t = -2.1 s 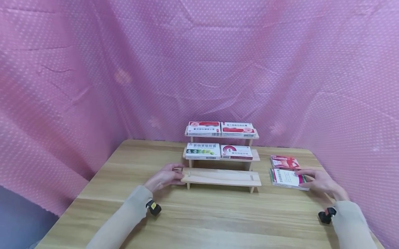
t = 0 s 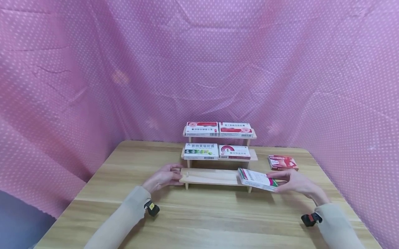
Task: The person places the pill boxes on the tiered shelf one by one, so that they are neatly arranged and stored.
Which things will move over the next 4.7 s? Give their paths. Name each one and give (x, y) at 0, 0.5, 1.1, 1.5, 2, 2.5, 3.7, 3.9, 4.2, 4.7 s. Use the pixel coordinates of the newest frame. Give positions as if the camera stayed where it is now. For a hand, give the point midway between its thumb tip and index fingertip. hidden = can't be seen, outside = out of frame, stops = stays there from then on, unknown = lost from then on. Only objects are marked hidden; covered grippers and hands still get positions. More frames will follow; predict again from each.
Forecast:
white, green and magenta pill box: (258, 180) (246, 177) (234, 177) (224, 176) (214, 177) (205, 176) (200, 174) stops
right hand: (268, 183) (257, 180) (244, 179) (232, 179) (223, 178) (214, 177) (208, 176) (208, 176) (208, 176) (214, 174)

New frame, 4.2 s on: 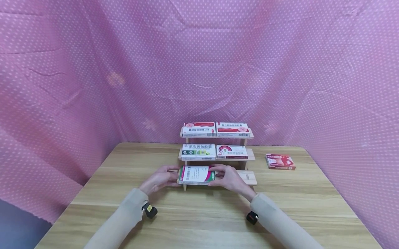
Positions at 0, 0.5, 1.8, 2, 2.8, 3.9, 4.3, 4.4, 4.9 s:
red pill box: (281, 162) (281, 162) (281, 162) (281, 162) (280, 161) (278, 165) (276, 166) stops
right hand: (205, 177) (211, 175) (259, 166) (266, 165) (278, 165) (279, 173) stops

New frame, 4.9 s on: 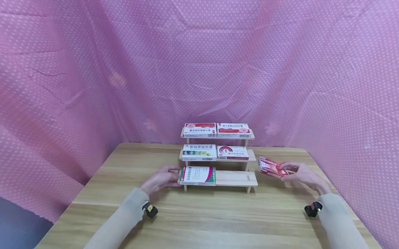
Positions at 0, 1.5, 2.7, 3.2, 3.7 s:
red pill box: (274, 169) (256, 177) (239, 175) (236, 176) hidden
right hand: (278, 174) (262, 179) (244, 176) (240, 177) unknown

